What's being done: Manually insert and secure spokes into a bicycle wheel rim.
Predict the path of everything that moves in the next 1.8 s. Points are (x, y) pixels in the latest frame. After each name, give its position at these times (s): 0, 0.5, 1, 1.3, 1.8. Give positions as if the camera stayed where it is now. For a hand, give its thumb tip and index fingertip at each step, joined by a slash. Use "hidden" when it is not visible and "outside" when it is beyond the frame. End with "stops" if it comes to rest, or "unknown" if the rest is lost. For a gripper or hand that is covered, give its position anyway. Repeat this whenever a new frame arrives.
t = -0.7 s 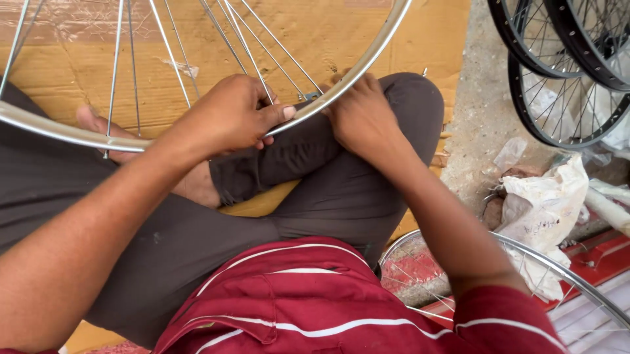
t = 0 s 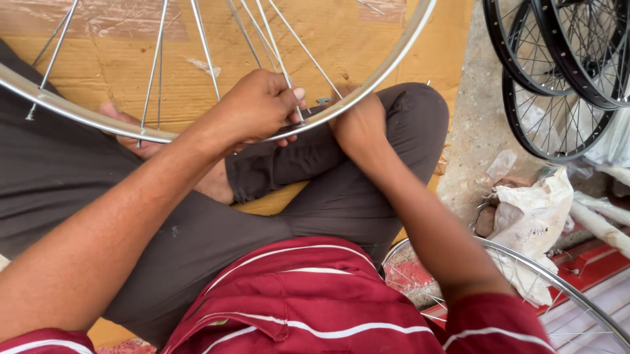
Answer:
silver spoked bicycle wheel: (212, 61) (220, 70) (210, 69) (198, 67) (195, 66)
left hand: (303, 93)/(302, 112) (321, 116)/(314, 121) (315, 117)/(304, 128) (293, 122)/(285, 132) (284, 101)/(261, 103)
right hand: (330, 104)/(338, 103) (320, 151)/(320, 145) (333, 82)/(343, 66) (331, 67)/(338, 66) (320, 104)/(324, 102)

